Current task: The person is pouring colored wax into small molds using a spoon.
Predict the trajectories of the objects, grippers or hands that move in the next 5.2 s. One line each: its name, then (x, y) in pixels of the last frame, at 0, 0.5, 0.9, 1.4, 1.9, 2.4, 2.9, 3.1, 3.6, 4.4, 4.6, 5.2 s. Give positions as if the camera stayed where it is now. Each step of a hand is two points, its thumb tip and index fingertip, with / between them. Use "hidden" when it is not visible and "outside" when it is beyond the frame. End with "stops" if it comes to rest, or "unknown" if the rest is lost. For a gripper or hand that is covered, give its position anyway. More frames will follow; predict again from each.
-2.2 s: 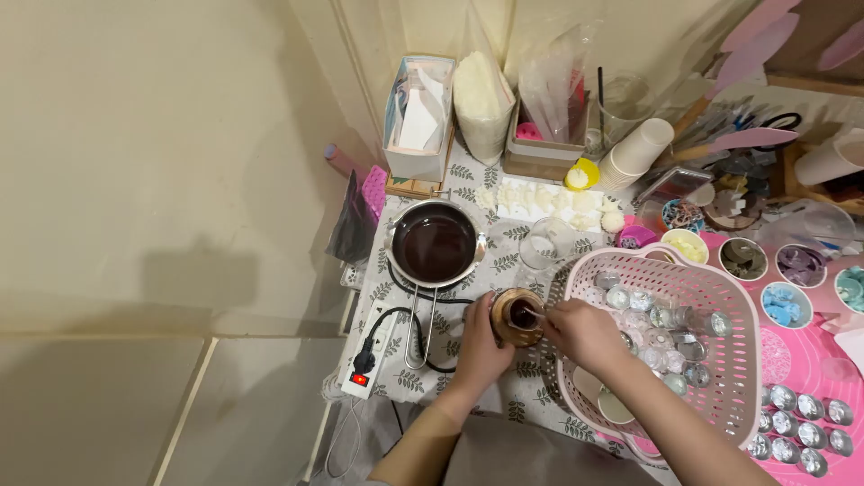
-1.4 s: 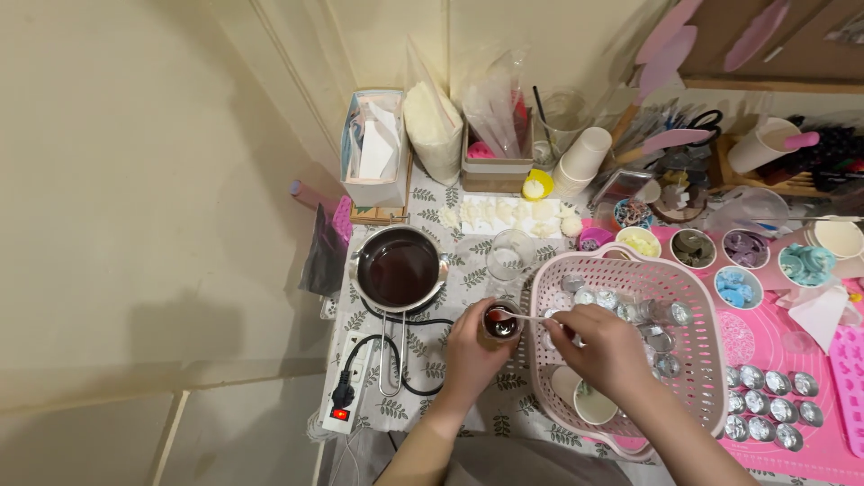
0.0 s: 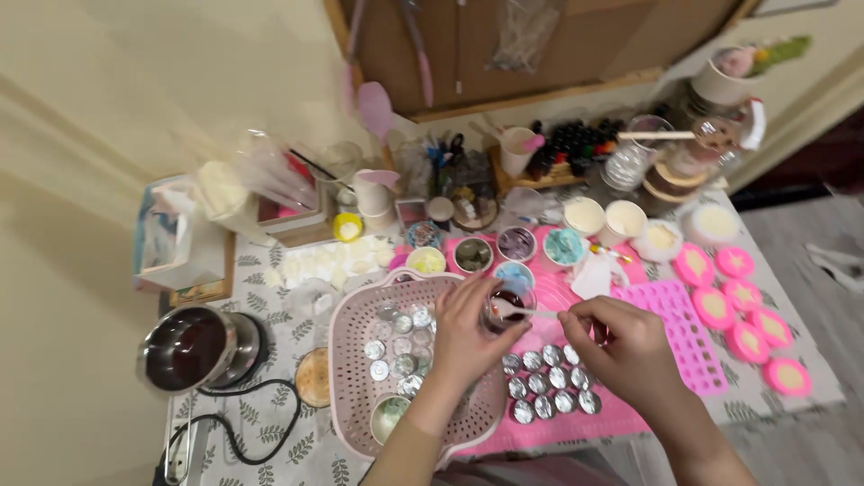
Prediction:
small clear cup of dark red wax: (504, 309) (525, 300) (528, 308) (546, 306) (555, 313) (554, 308) (563, 302) (576, 300) (618, 306) (637, 309) (641, 312) (644, 313)
white plastic spoon: (529, 313) (552, 306) (563, 313) (571, 314) (574, 322) (576, 315) (622, 314) (649, 320) (676, 339) (683, 345) (688, 347) (701, 345)
left hand: (527, 328)/(498, 282) (540, 320)/(519, 277) (538, 327)/(522, 285) (553, 324)/(543, 281) (558, 334)/(552, 292) (564, 328)/(551, 285) (579, 319)/(558, 280) (592, 316)/(570, 278) (632, 321)/(610, 283) (652, 324)/(631, 287) stops
right hand: (565, 320)/(572, 320) (594, 317)/(599, 321) (601, 328)/(606, 332) (603, 327)/(601, 333) (610, 332)/(601, 344) (618, 328)/(607, 336) (673, 332)/(660, 339) (702, 342)/(688, 350) (720, 361)/(706, 368) (724, 366)/(713, 370) (729, 367)/(717, 372) (737, 367)/(726, 370)

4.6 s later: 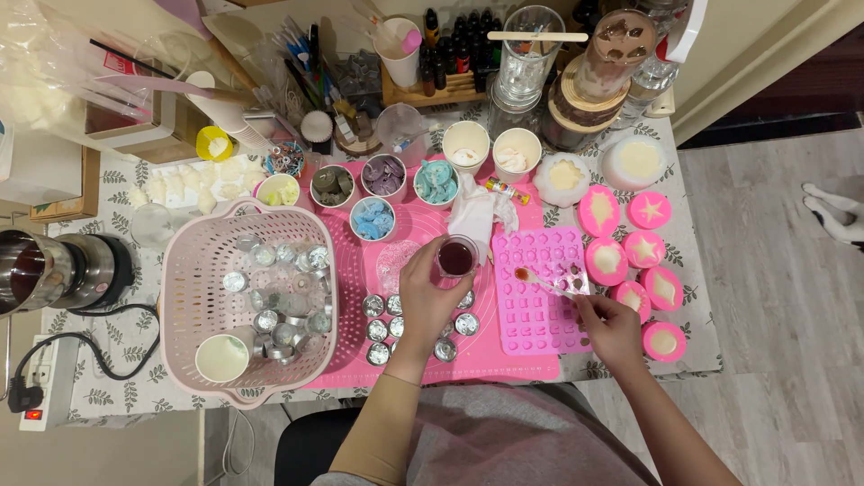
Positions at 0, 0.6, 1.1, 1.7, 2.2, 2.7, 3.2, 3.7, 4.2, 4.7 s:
small clear cup of dark red wax: (455, 259) (462, 260) (466, 261) (471, 260) (469, 259) (470, 260) (473, 260) (495, 265) (510, 268) (513, 270)
white plastic spoon: (547, 285) (551, 281) (562, 284) (558, 285) (552, 284) (549, 285) (557, 279) (535, 276) stops
left hand: (473, 271)/(447, 237) (476, 273)/(453, 238) (481, 276)/(458, 239) (485, 275)/(462, 238) (485, 273)/(461, 238) (485, 274)/(461, 238) (487, 274)/(464, 238) (505, 283)/(488, 241) (513, 289)/(502, 246) (513, 292)/(507, 248)
right hand: (580, 298)/(574, 305) (579, 298)/(576, 302) (597, 299)/(588, 308) (589, 300)/(584, 306) (579, 305)/(577, 303) (572, 312)/(575, 303) (590, 299)/(581, 300) (583, 293)/(577, 297) (560, 288)/(558, 293) (562, 289)/(557, 298)

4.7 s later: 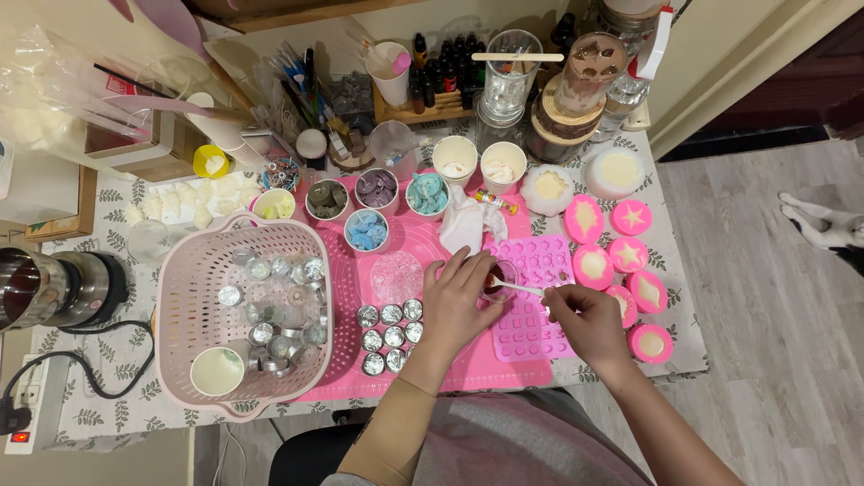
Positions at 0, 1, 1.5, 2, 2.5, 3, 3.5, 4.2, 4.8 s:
small clear cup of dark red wax: (499, 279) (504, 280) (496, 271) (490, 273) (472, 276) stops
white plastic spoon: (518, 286) (519, 287) (517, 281) (522, 279) (558, 287) (560, 295) (555, 296) (552, 293) (548, 291)
left hand: (502, 302)/(492, 258) (505, 301)/(494, 258) (505, 293)/(489, 252) (504, 293)/(484, 252) (485, 294)/(465, 257) stops
right hand: (550, 296)/(546, 304) (550, 296)/(545, 306) (551, 291)/(545, 303) (567, 292)/(556, 299) (599, 304)/(587, 311) (593, 314)/(585, 321) (587, 316)/(579, 319) (580, 313)/(577, 310) (572, 316)/(573, 311)

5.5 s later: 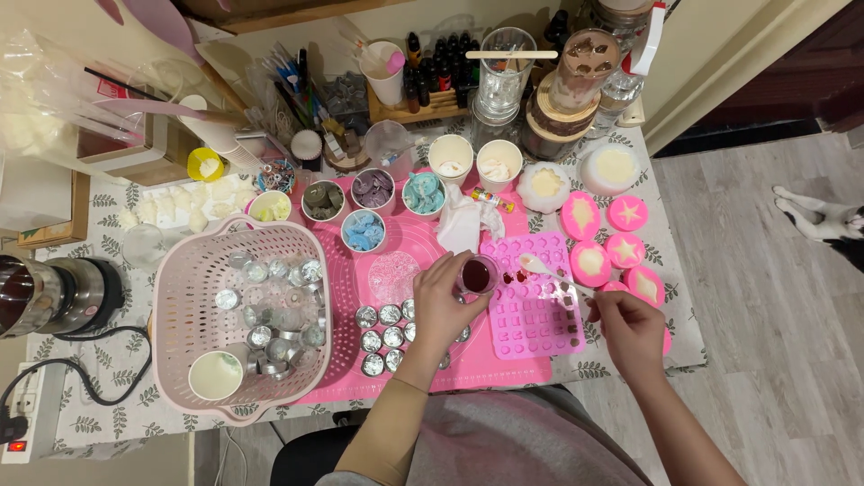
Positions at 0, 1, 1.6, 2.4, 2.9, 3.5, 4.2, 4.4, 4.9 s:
small clear cup of dark red wax: (477, 277) (494, 281) (466, 271) (461, 274) (462, 275) (478, 275) (505, 283) (509, 286) (503, 282)
white plastic spoon: (556, 278) (522, 286) (555, 284) (552, 291) (548, 289) (552, 278) (525, 289) stops
left hand: (488, 296)/(471, 257) (501, 303)/(487, 260) (479, 287)/(458, 251) (474, 293)/(451, 255) (474, 292)/(452, 255) (490, 296)/(471, 256) (512, 306)/(499, 260) stops
right hand: (602, 296)/(591, 307) (565, 299)/(557, 308) (596, 300)/(585, 307) (583, 307)/(578, 309) (578, 307)/(575, 306) (602, 297)/(590, 304) (558, 308)/(561, 307) (559, 307)/(560, 311) (573, 300)/(563, 311)

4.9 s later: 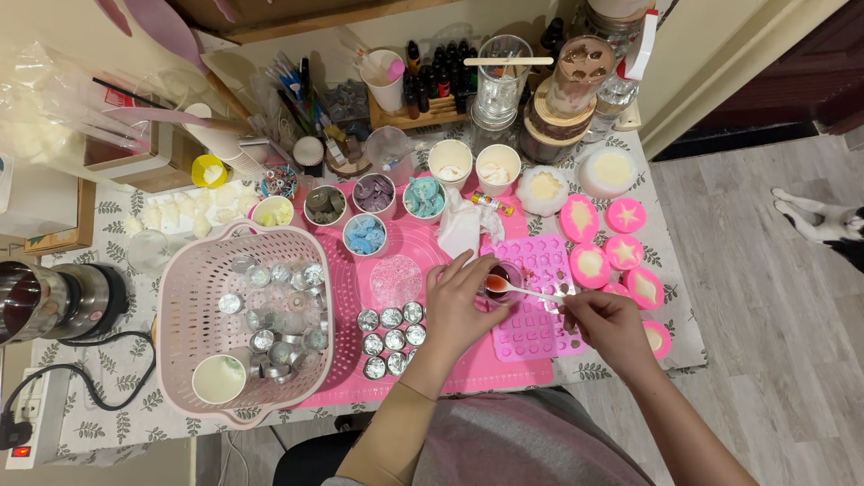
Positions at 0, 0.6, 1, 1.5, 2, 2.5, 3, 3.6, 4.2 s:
small clear cup of dark red wax: (502, 282) (464, 274) (460, 274) (459, 273) (458, 275) (463, 276) (469, 279) (500, 291) (507, 292)
white plastic spoon: (524, 292) (547, 300) (547, 307) (545, 307) (540, 304) (536, 301) (548, 297) (529, 296) (528, 294)
left hand: (511, 303)/(496, 262) (477, 289)/(456, 256) (474, 290)/(451, 255) (473, 288)/(449, 253) (473, 289)/(448, 255) (476, 291)/(452, 256) (482, 298)/(460, 261) (512, 307)/(494, 268) (514, 311)/(500, 270)
right hand: (571, 299)/(562, 310) (591, 312)/(580, 319) (588, 322)/(578, 325) (579, 323)/(573, 331) (571, 317)/(570, 327) (557, 322)/(561, 319) (581, 312)/(579, 313) (566, 307)/(569, 304) (561, 300)/(557, 309)

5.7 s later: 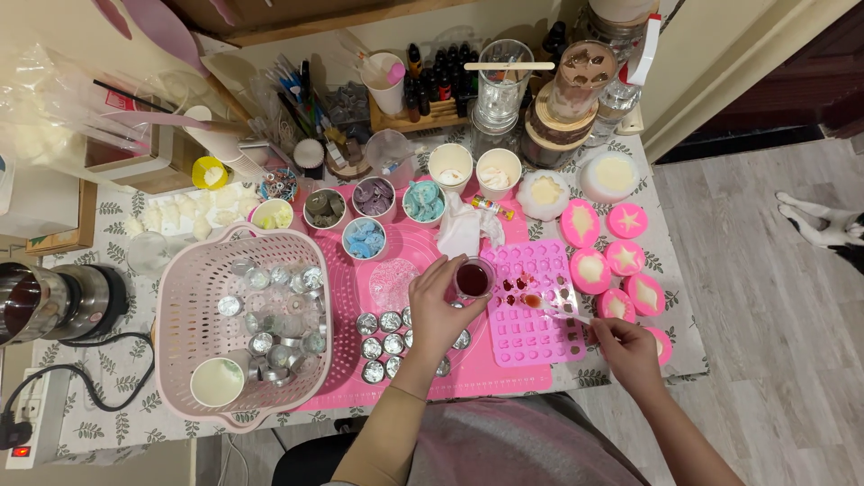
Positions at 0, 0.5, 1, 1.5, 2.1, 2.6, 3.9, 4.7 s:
small clear cup of dark red wax: (473, 279) (473, 280) (472, 281) (472, 283) (476, 285) (480, 285) (502, 286) (471, 271)
white plastic spoon: (559, 311) (557, 310) (554, 306) (550, 305) (549, 311) (552, 306) (519, 289) (540, 279)
left hand: (484, 298)/(462, 260) (486, 300)/(463, 262) (487, 302)/(465, 262) (486, 303)/(462, 262) (490, 305)/(468, 265) (493, 305)/(472, 265) (508, 303)/(494, 264) (488, 287)/(466, 252)
right hand: (596, 323)/(588, 332) (591, 322)/(587, 327) (584, 315)/(587, 323) (573, 317)/(578, 318) (565, 339)/(574, 334) (583, 326)/(587, 321) (553, 297)/(549, 309) (583, 290)/(574, 300)

